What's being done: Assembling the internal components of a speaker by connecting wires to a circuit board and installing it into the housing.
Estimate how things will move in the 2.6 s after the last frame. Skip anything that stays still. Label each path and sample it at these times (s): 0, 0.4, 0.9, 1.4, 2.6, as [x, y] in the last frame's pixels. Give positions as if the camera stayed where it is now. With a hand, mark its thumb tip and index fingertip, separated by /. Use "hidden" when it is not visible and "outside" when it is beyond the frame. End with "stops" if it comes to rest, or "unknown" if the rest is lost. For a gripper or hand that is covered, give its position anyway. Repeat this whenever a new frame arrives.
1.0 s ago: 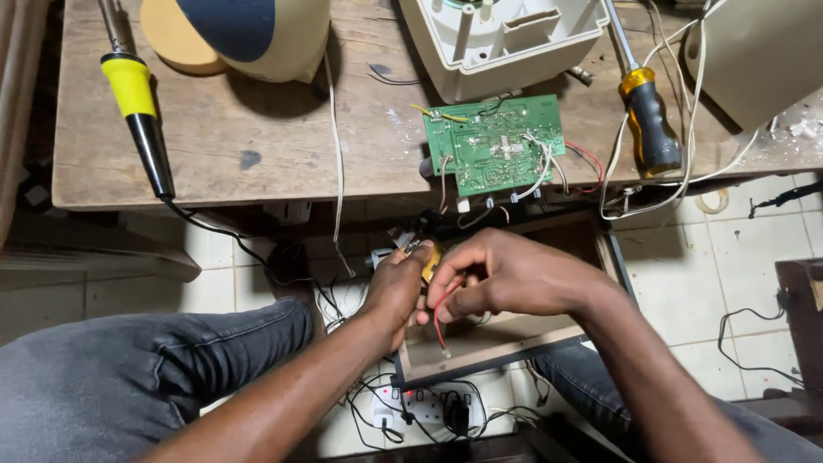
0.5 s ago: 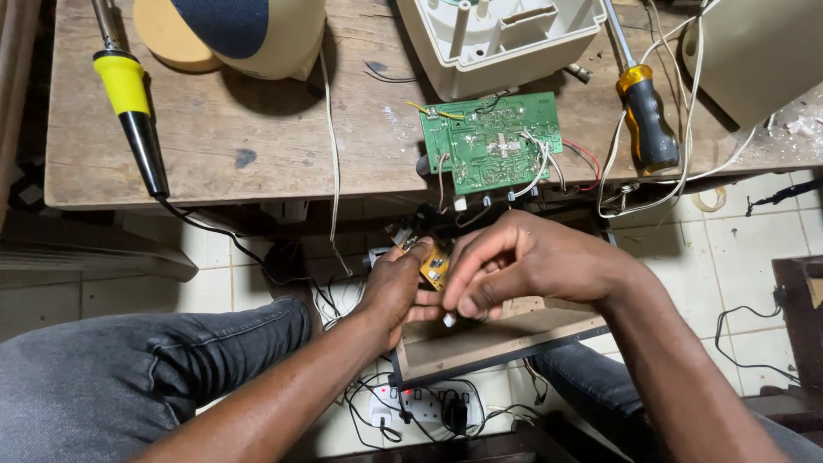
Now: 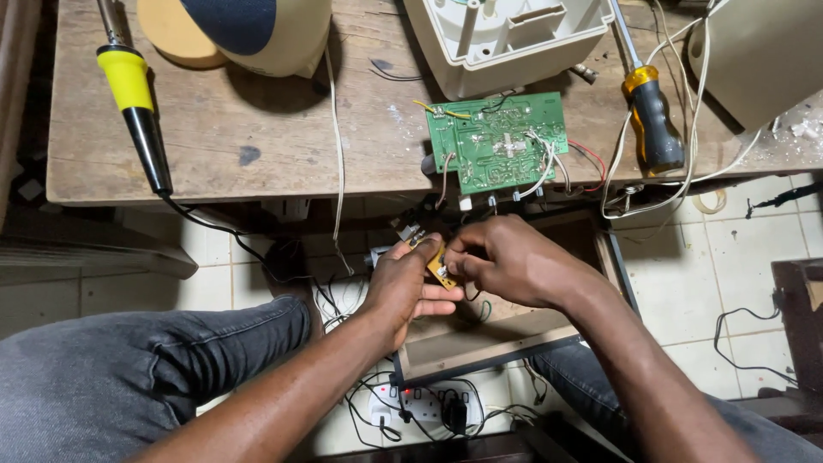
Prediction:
small yellow circuit board: [436, 264] [440, 267] [440, 270] [446, 278] [444, 279]
left hand: [438, 234]/[436, 255] [440, 233]/[441, 255] [441, 238]/[446, 260] [441, 247]/[448, 275] [435, 256]/[456, 271]

